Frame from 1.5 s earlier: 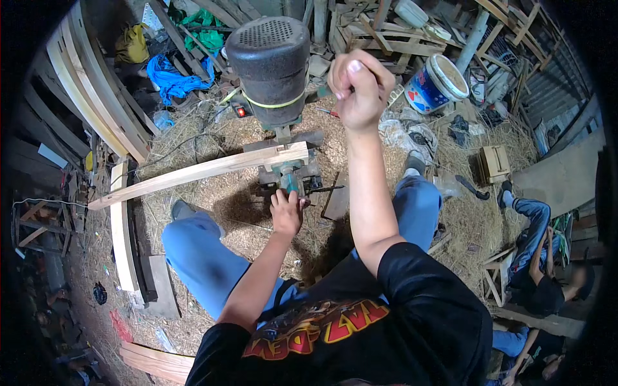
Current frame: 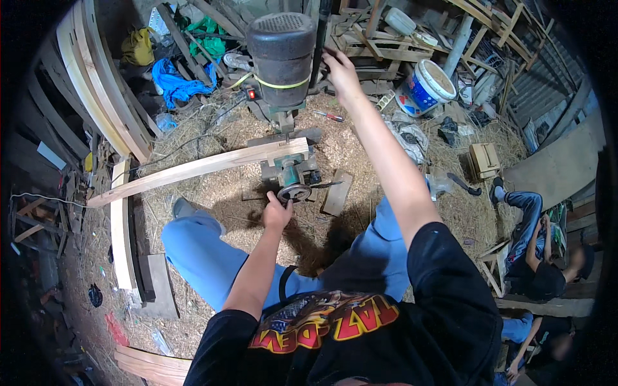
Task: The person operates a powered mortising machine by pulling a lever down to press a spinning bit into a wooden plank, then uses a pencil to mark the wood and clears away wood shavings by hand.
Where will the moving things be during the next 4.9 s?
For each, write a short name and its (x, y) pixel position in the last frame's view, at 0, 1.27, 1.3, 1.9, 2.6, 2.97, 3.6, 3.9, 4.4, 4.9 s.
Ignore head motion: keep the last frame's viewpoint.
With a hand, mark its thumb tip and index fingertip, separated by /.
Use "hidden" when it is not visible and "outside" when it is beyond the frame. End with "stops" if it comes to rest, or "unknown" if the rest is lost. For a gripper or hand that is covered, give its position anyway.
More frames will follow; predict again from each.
black-gripped machine lever: (323, 29) (317, 46) (317, 46) (317, 46) (317, 46) (325, 19) (323, 58) (329, 70) (337, 79) (345, 95)
dark grey mortiser motor head: (282, 60) (282, 60) (282, 60) (282, 60) (286, 47) (286, 50) (280, 63) stops
left hand: (291, 203)/(269, 192) (286, 208)/(282, 212) (285, 209)/(281, 213) (272, 194)/(264, 187) (312, 57)/(296, 29) (307, 53)/(301, 30) (294, 64)/(294, 36) (295, 126)/(285, 102) (301, 194)/(292, 186) (302, 196)/(290, 194)
right hand: (326, 54)/(323, 51) (301, 194)/(304, 189) (300, 194)/(304, 189) (306, 194)/(310, 190) (337, 62)/(334, 61) outside (334, 14)/(322, 22) (344, 36)/(334, 46) (342, 52)/(337, 63) (354, 77)/(353, 94)

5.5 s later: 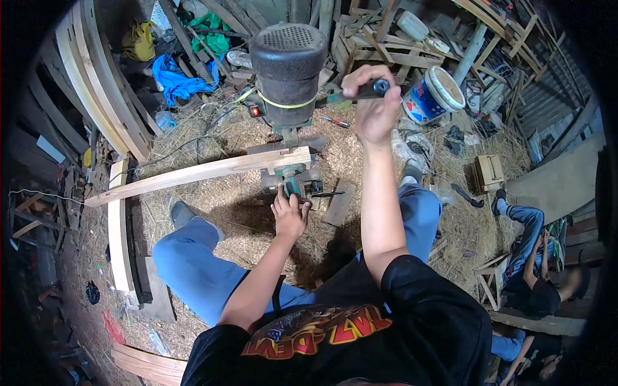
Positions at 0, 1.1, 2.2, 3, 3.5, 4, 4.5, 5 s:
black-gripped machine lever: (355, 93) (330, 52) (330, 52) (330, 52) (337, 16) (343, 36) (337, 51) (350, 80)
dark grey mortiser motor head: (288, 73) (293, 64) (293, 64) (299, 54) (300, 55) (297, 56) (288, 66) (288, 72)
green sliding vise with handwheel: (292, 182) (289, 192) (290, 193) (292, 195) (292, 195) (292, 195) (289, 186) (289, 188)
left hand: (307, 204)/(295, 198) (285, 217)/(276, 219) (272, 193)/(263, 188) (300, 77)/(287, 39) (298, 74)/(290, 39) (294, 83)/(289, 44) (305, 207)/(294, 196) (301, 202)/(291, 198)
right hand: (397, 89)/(362, 83) (297, 199)/(303, 194) (299, 200)/(306, 197) (345, 84)/(344, 83) outside outside outside/(347, 6) (374, 45)/(360, 66)

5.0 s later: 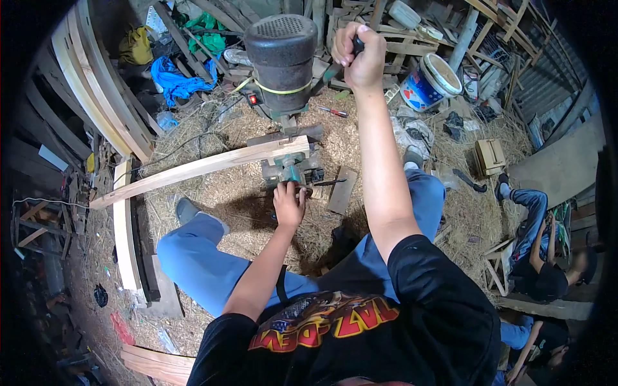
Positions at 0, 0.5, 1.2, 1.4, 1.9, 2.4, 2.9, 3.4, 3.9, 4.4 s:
black-gripped machine lever: (340, 64) (344, 73) (349, 96) (346, 96) (357, 89) (332, 10) hidden hidden hidden (281, 45)
dark grey mortiser motor head: (282, 63) (283, 62) (289, 45) (286, 44) (275, 58) (285, 65) stops
left hand: (303, 190)/(293, 186) (302, 190)/(287, 186) (300, 196)/(287, 193) (301, 196)/(287, 193) (303, 192)/(287, 187) (301, 191)/(292, 186) (286, 199)/(275, 196) (316, 197)/(312, 185) (339, 219)/(341, 213) (335, 220)/(337, 214)
right hand: (360, 29)/(348, 50) (366, 44)/(352, 65) (381, 86)/(357, 98) (376, 89)/(356, 103) (389, 86)/(357, 75) (337, 59)/(329, 45) (356, 163)/(357, 168) (350, 214)/(355, 213) (365, 224)/(370, 227) (365, 229)/(367, 230)

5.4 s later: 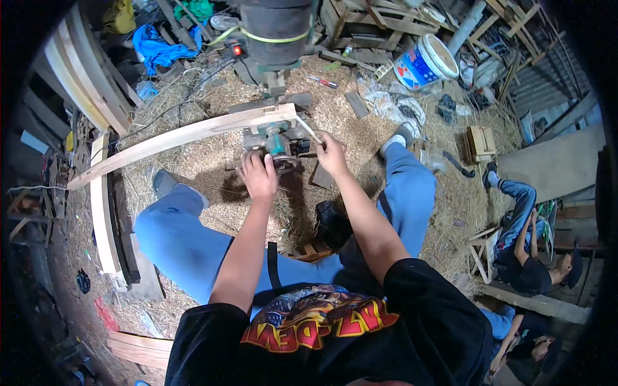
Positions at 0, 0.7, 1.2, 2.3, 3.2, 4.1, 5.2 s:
thin pale wooden stick: (307, 129) (281, 118) (289, 125) (279, 125) (282, 118) (293, 114) (330, 130)
left hand: (269, 155)/(258, 153) (267, 161)/(265, 166) (263, 161)/(262, 165) (267, 160)/(266, 163) stops
right hand: (320, 145)/(317, 134) (298, 136)/(288, 125) (305, 141)/(296, 127) (297, 139)/(287, 128) (299, 135)/(291, 123) (304, 122)/(298, 109) (328, 137)/(325, 123)

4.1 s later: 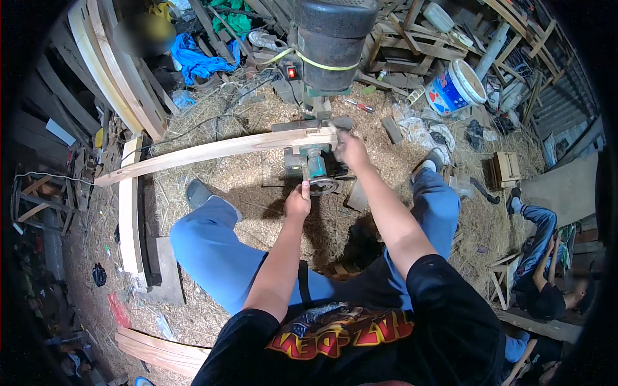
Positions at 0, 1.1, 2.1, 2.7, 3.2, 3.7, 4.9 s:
thin pale wooden stick: (334, 137) (368, 156) (314, 137) (306, 143) (344, 151) (312, 146) (324, 151)
left hand: (305, 180)/(304, 186) (307, 179)/(307, 186) (285, 188)/(298, 200) (285, 190)/(301, 200) (287, 191)/(304, 211) (288, 192)/(299, 212) (291, 191)/(299, 205)
right hand: (344, 145)/(339, 133) (366, 161)/(364, 147) (323, 156)/(317, 134) (326, 156)/(312, 143) (357, 169)/(352, 153) (328, 160)/(319, 150) (337, 164)/(329, 153)

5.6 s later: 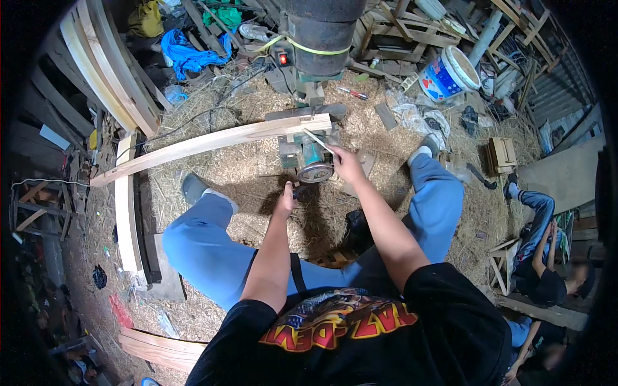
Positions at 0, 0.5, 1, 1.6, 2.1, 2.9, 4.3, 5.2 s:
black-gripped machine lever: hidden hidden outside outside outside (397, 16) (398, 55) (397, 52)
thin pale wooden stick: (319, 141) (368, 177) (359, 177) stops
dark grey mortiser motor head: (322, 34) (322, 34) (322, 34) (330, 9) (325, 10) (324, 23) (324, 31) (326, 30)
left hand: (288, 181)/(296, 193) (288, 180)/(292, 187) (305, 55)/(296, 35) (337, 7)/outside (330, 8)/outside (331, 12)/outside (324, 163)/(315, 153) (323, 174)/(319, 167)
right hand: (334, 157)/(330, 146) (366, 181)/(370, 174) (358, 113)/(357, 110) outside outside outside (414, 43)/(394, 47) (420, 44)/(412, 72)

